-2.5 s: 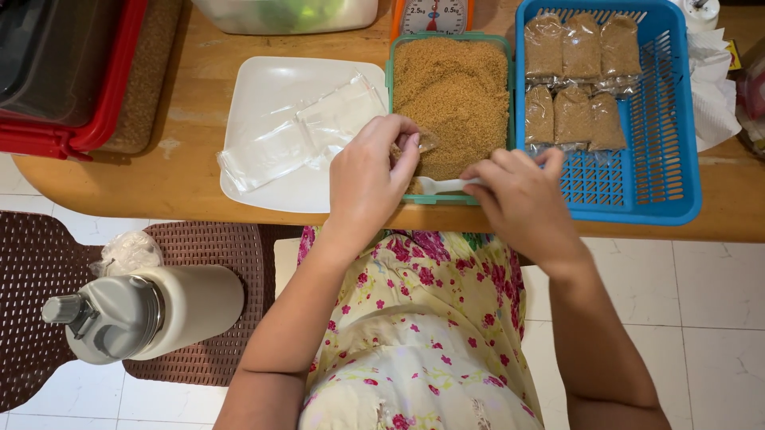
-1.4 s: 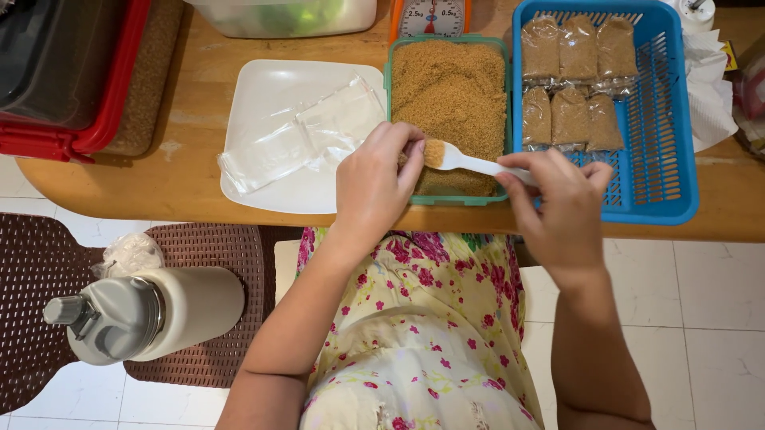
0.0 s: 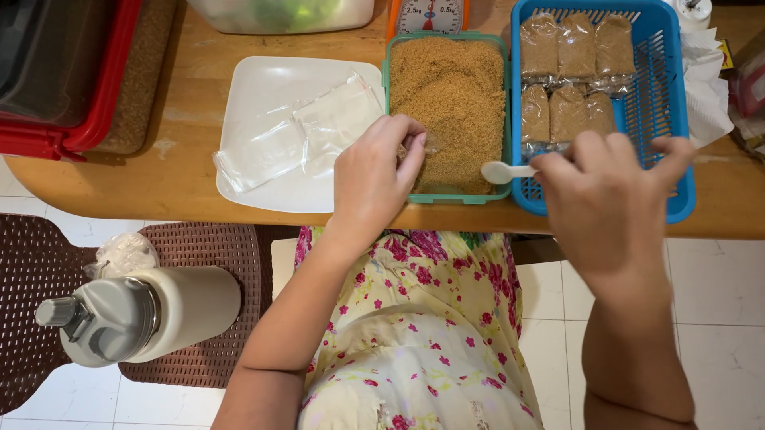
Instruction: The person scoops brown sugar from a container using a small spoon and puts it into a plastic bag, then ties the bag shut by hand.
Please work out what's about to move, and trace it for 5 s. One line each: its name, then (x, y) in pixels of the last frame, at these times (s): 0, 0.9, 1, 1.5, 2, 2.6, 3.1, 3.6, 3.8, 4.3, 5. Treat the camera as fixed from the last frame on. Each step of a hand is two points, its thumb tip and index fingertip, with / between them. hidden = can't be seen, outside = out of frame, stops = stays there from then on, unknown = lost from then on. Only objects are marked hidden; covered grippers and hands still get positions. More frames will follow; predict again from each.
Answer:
white plastic spoon: (535, 172) (464, 183) (464, 181) (501, 173) (484, 165) (454, 164) (463, 151) (498, 131) (508, 157) (455, 180) (500, 160)
left hand: (420, 140)/(420, 141) (415, 139)/(417, 139) (417, 142)/(419, 143) (422, 144)/(423, 146) (427, 146)/(424, 150) (427, 146)/(424, 148) (412, 140)/(408, 144) (413, 131)/(410, 136) (413, 128)/(414, 133) (401, 123)/(405, 124) (418, 138)/(420, 140)
right hand: (540, 159)/(541, 176) (459, 185)/(463, 181) (466, 184)/(467, 180) (517, 185)/(517, 173) (481, 170)/(479, 162) (459, 158)/(455, 163) (479, 132)/(464, 146) (516, 122)/(498, 133) (516, 155)/(515, 155) (451, 186)/(451, 176) (519, 168)/(517, 152)

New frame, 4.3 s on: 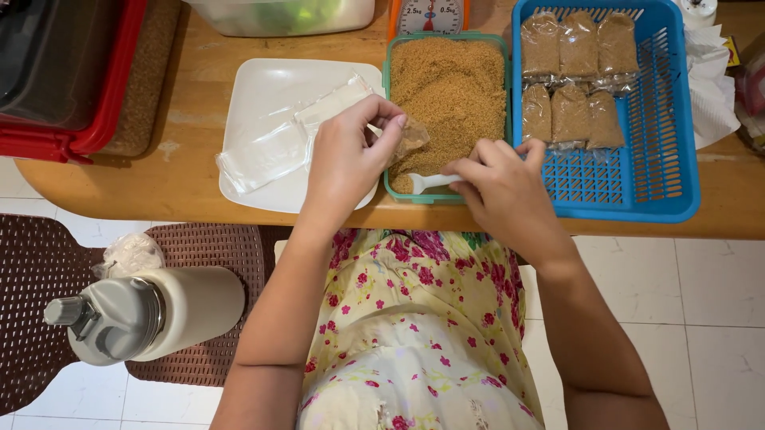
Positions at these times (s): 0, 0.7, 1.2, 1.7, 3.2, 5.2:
white plastic spoon: (454, 179) (498, 159) (465, 160) (474, 153) (487, 179) (487, 179)
clear plastic bag with brown sugar: (403, 139) (405, 148) (405, 154) (399, 147) (344, 94) hidden
left hand: (399, 122)/(403, 124) (417, 137)/(419, 140) (423, 145)/(419, 149) (414, 135)/(414, 139) (314, 82)/(325, 62) (369, 144)/(370, 116)
right hand: (451, 185)/(451, 175) (519, 167)/(516, 151) (468, 161)/(462, 157) (468, 136)/(453, 144) (343, 143)/(361, 121) unknown

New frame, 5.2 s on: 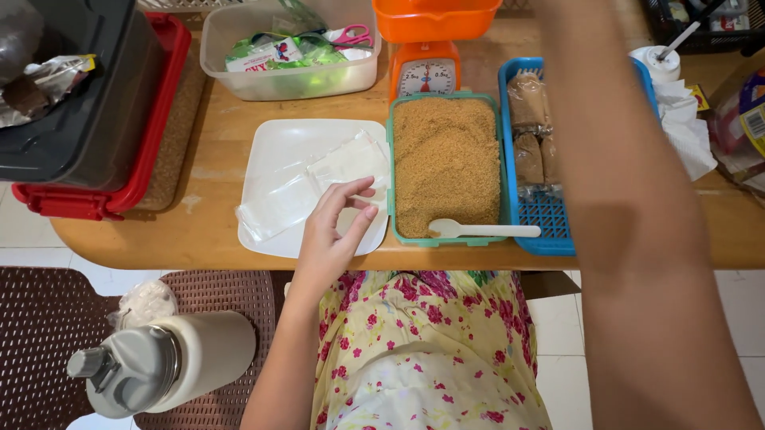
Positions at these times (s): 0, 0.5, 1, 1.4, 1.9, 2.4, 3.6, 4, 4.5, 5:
clear plastic bag with brown sugar: hidden (403, 175) (352, 227) (384, 258) (400, 263) (397, 278) (395, 274) (402, 272) stops
left hand: (374, 208)/(374, 182) (389, 233)/(379, 165) (347, 207)/(370, 201) (388, 240)/(407, 194) (405, 248)/(429, 219) (360, 196)/(381, 168) (394, 246)/(432, 234) (397, 233)/(426, 205) (395, 235)/(436, 231) (398, 224)/(427, 236)

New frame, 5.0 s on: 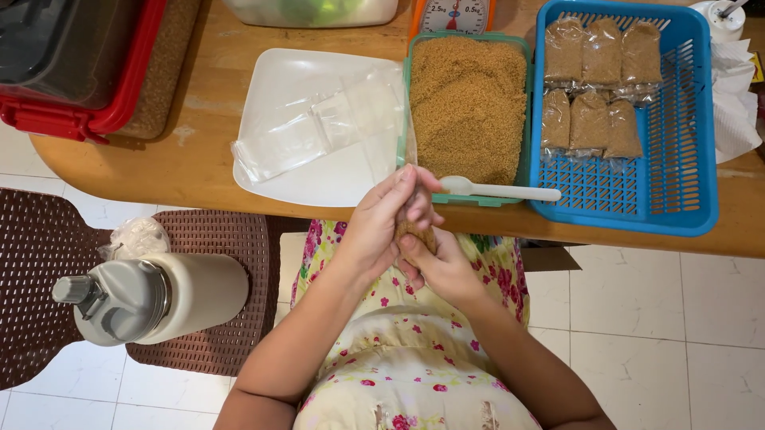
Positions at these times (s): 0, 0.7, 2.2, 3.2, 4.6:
white plastic spoon: (500, 190) (500, 190) (500, 190) (496, 187) (544, 175)
clear plastic bag with brown sugar: (411, 225) (408, 227) (439, 140) (446, 151) (464, 154)
left hand: (411, 169)/(441, 186) (404, 174)/(417, 204) (452, 156)/(423, 142) (443, 138)/(442, 141) (467, 133)/(463, 135)
right hand: (402, 233)/(407, 266) (395, 235)/(398, 264) (452, 149)/(453, 147) (511, 191)/(530, 187) (558, 182)/(563, 178)

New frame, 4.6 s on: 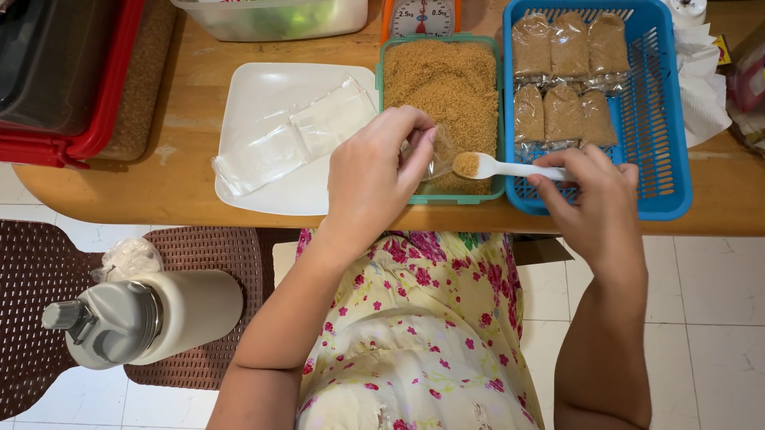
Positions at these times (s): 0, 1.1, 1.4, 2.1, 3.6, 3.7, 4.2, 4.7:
white plastic spoon: (516, 170) (526, 164) (496, 159) (513, 118) (463, 189) stops
clear plastic bag with brown sugar: (430, 155) (400, 174) (397, 173) (398, 136) (387, 163) (390, 157) (407, 169) (371, 202)
left hand: (431, 134)/(428, 136) (449, 142)/(446, 145) (448, 141)/(443, 145) (395, 108)/(394, 114) (408, 188)/(417, 195) (410, 195)/(417, 202) (422, 222)/(430, 223) (353, 165)/(397, 163)
right hand: (531, 176)/(536, 171) (550, 171)/(552, 165) (493, 162)/(509, 155) (529, 118)/(532, 105) (410, 125)/(386, 87) (428, 97)/(415, 84) (413, 87)/(402, 84) (410, 68)/(375, 98)

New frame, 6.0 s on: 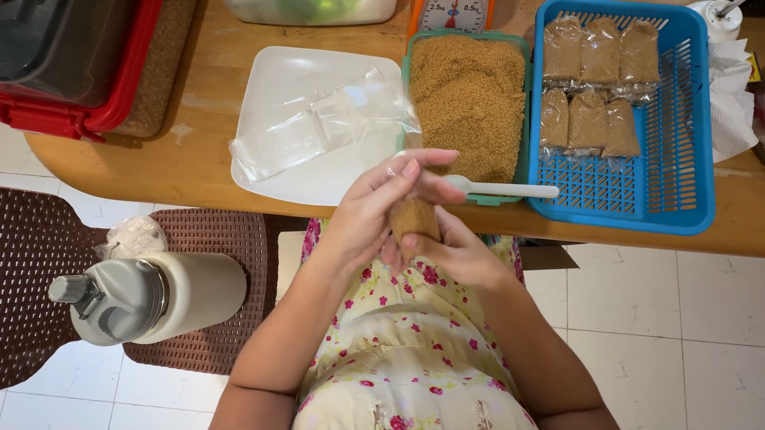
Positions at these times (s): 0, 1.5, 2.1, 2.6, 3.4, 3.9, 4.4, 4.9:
clear plastic bag with brown sugar: (409, 207) (398, 210) (395, 216) (404, 217) (432, 212) (427, 205) (446, 217) (401, 197)
left hand: (416, 166)/(458, 163) (381, 137)/(397, 169) (379, 141)/(397, 173) (406, 162)/(425, 190) (440, 231)/(442, 253) (437, 220)/(424, 249) (446, 223)/(456, 247) (376, 166)/(394, 195)
right hand: (400, 241)/(390, 237) (391, 240)/(390, 235) (411, 238)/(395, 218) (397, 227)/(402, 229) (435, 207)/(402, 200) (429, 186)/(406, 167) (468, 163)/(435, 203) (403, 245)/(398, 172)

